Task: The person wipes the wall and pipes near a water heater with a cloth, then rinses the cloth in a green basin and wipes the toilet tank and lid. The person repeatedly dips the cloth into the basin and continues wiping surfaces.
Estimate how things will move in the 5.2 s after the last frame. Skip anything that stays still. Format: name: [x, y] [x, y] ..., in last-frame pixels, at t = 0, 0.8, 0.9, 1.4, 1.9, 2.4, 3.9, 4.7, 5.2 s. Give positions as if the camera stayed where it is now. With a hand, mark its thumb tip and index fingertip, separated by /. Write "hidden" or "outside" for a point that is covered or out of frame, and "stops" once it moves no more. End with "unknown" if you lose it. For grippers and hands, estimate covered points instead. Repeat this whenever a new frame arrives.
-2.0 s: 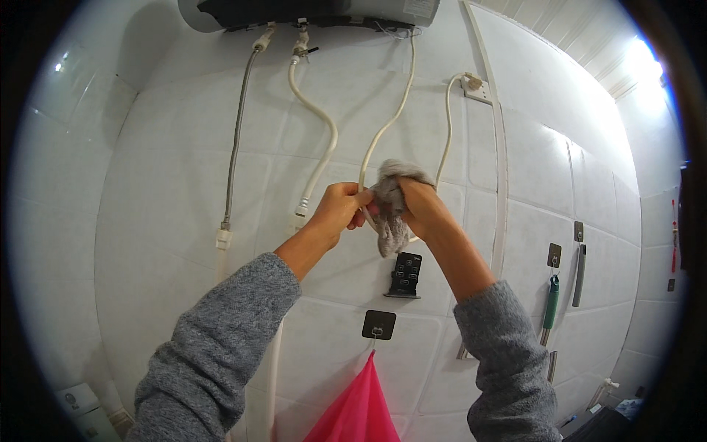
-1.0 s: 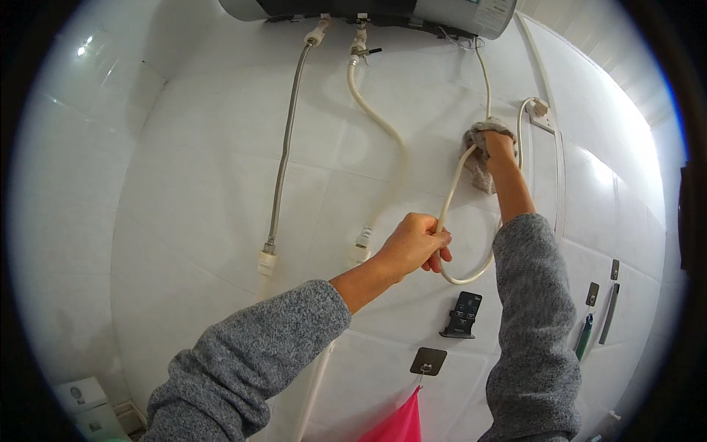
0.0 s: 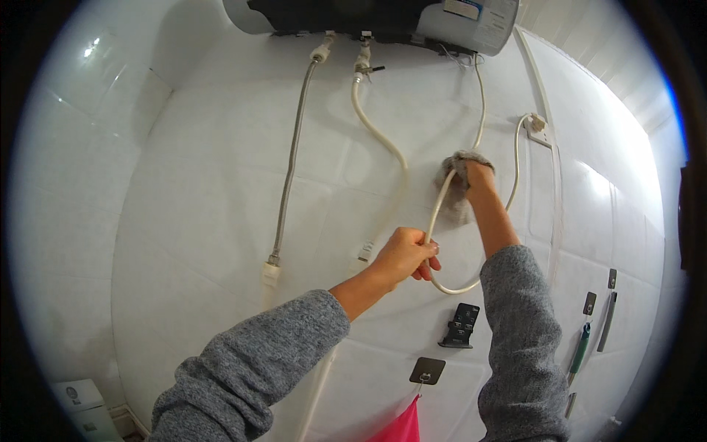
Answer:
gray cleaning cloth: [458, 182] [522, 295] [508, 320] [501, 379] [534, 315] [467, 415] [484, 364] [461, 409] outside
cream power cord: [433, 276] [464, 295] stops
left hand: [436, 245]/[435, 253] [437, 287]/[429, 272] [466, 338]/[467, 327] [490, 351]/[498, 340] [508, 330]/[522, 302] [424, 434]/[448, 405] [470, 377]/[475, 368] [458, 406]/[470, 395] outside
right hand: [463, 154]/[461, 154] [506, 300]/[519, 278] [494, 328]/[503, 309] [511, 360]/[505, 351] [512, 317]/[522, 297] [456, 411]/[462, 397] [485, 367]/[489, 359] [456, 428]/[466, 415] outside

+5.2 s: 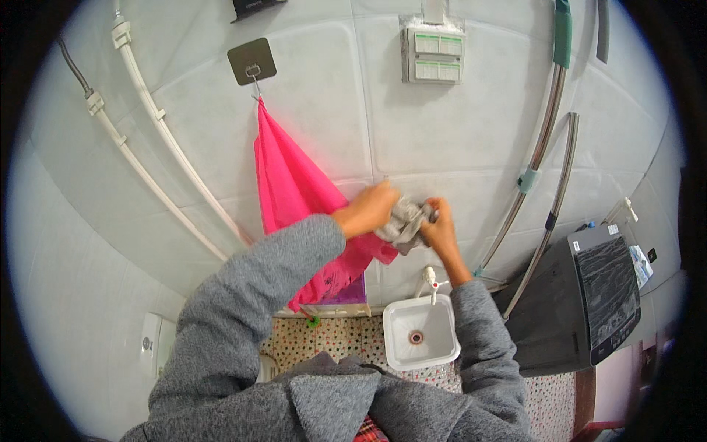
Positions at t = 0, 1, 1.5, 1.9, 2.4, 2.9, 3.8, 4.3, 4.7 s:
gray cleaning cloth: [405, 221] [499, 102] [528, 37] [475, 181] [494, 128] [429, 220] [373, 350] [473, 257] [515, 122]
left hand: [384, 204]/[390, 200] [479, 131]/[486, 97] [520, 68]/[512, 36] [462, 212]/[457, 188] [467, 169]/[471, 126] [437, 232]/[429, 226] [363, 361]/[377, 335] [462, 248]/[462, 231] [501, 135]/[514, 121]
right hand: [420, 214]/[427, 201] [467, 111]/[485, 87] [497, 43]/[517, 22] [451, 185]/[465, 169] [456, 132]/[479, 113] [422, 226]/[425, 219] [381, 352]/[388, 333] [477, 259]/[480, 244] [493, 155]/[508, 134]

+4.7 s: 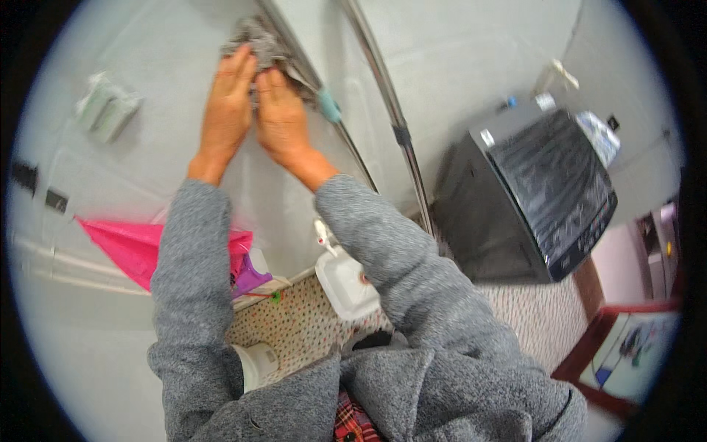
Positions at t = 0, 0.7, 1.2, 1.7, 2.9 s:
gray cleaning cloth: [265, 55] [276, 85] [267, 181] [275, 164] [184, 163]
left hand: [246, 86]/[253, 60] [255, 115]/[260, 89] [252, 188]/[253, 174] [254, 175]/[253, 163] [177, 174]/[177, 176]
right hand: [264, 106]/[267, 73] [262, 126]/[274, 101] [261, 201]/[262, 185] [259, 184]/[267, 165] [193, 173]/[197, 152]

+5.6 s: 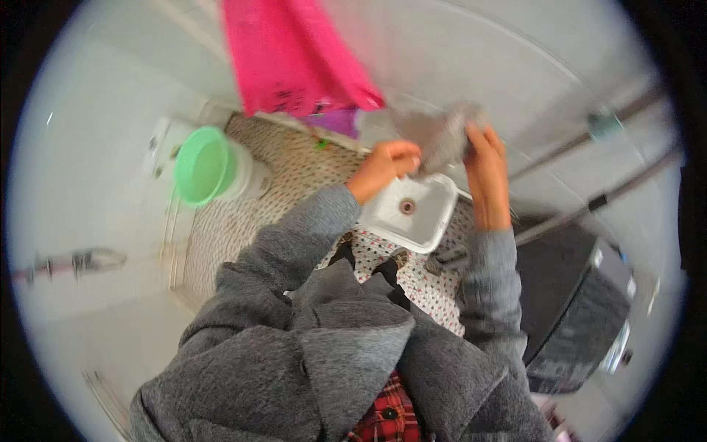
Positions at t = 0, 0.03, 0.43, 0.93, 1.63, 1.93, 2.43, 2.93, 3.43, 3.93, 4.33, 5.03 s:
gray cleaning cloth: [440, 137] [435, 150] [334, 237] [163, 182] [193, 177] [211, 174] [210, 179] [211, 180] [199, 185] [214, 167] [201, 180] [200, 184]
left hand: [418, 159]/[420, 152] [406, 172]/[409, 168] [278, 220]/[287, 216] [135, 209]/[137, 200] [181, 193]/[190, 194] [199, 182]/[206, 184] [209, 183]/[218, 187] [209, 177]/[217, 176] [207, 186]/[216, 185] [209, 172]/[215, 172] [210, 183]/[215, 180] [204, 179]/[213, 178]
right hand: [471, 123]/[463, 116] [462, 136]/[454, 128] [372, 208]/[372, 198] [167, 151]/[168, 148] [214, 174]/[219, 171] [230, 176]/[233, 170] [210, 180]/[216, 181] [210, 171]/[217, 170] [189, 183]/[192, 185] [225, 155]/[228, 149] [195, 181]/[199, 183] [198, 183]/[202, 183]

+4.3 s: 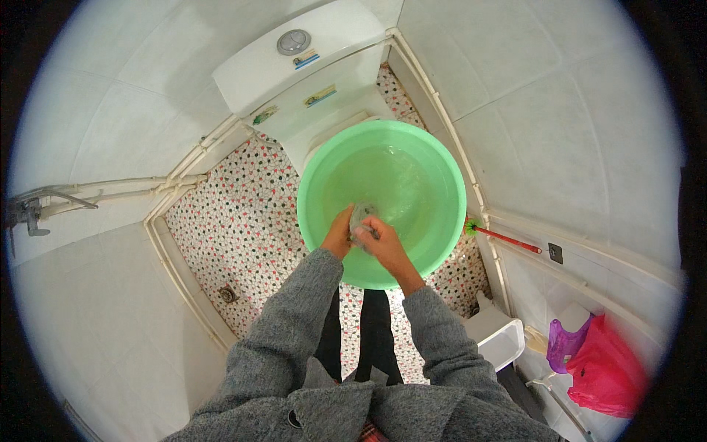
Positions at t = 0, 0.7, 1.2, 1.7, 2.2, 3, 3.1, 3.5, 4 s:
gray cleaning cloth: [361, 224] [364, 241] [394, 233] [402, 244] [410, 256] [446, 254] [451, 253] [473, 252] [434, 283]
left hand: [356, 215]/[360, 208] [356, 211]/[375, 223] [390, 210]/[396, 225] [407, 217]/[401, 226] [410, 228]/[402, 225] [442, 227]/[432, 235] [454, 225]/[437, 236] [472, 254]/[460, 244] [377, 253]/[380, 243]
right hand: [357, 229]/[358, 231] [362, 237]/[364, 235] [400, 224]/[396, 226] [399, 217]/[387, 219] [421, 220]/[406, 219] [433, 222]/[413, 221] [442, 223]/[423, 222] [486, 219]/[482, 205] [488, 255]/[491, 231]

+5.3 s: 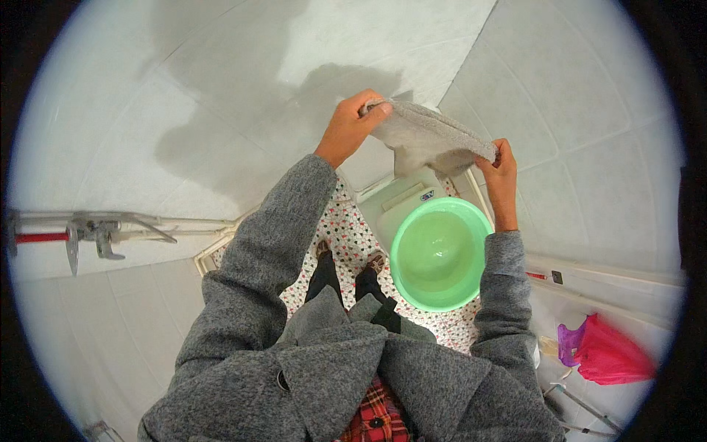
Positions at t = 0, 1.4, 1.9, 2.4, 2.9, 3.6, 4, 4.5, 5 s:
gray cleaning cloth: [429, 140] [374, 143] [393, 149] [358, 148] [427, 123] [359, 149] [420, 118] [396, 154] [363, 139]
left hand: [388, 109]/[384, 112] [352, 173]/[360, 155] [387, 176]/[393, 160] [336, 176]/[338, 158] [422, 148]/[429, 136] [334, 182]/[338, 164] [397, 133]/[403, 119] [376, 190]/[387, 173] [349, 161]/[353, 143]
right hand: [474, 159]/[482, 148] [365, 167]/[372, 149] [393, 175]/[400, 160] [346, 171]/[348, 153] [432, 143]/[435, 130] [346, 171]/[349, 154] [410, 125]/[414, 114] [389, 179]/[397, 163] [357, 150]/[358, 134]

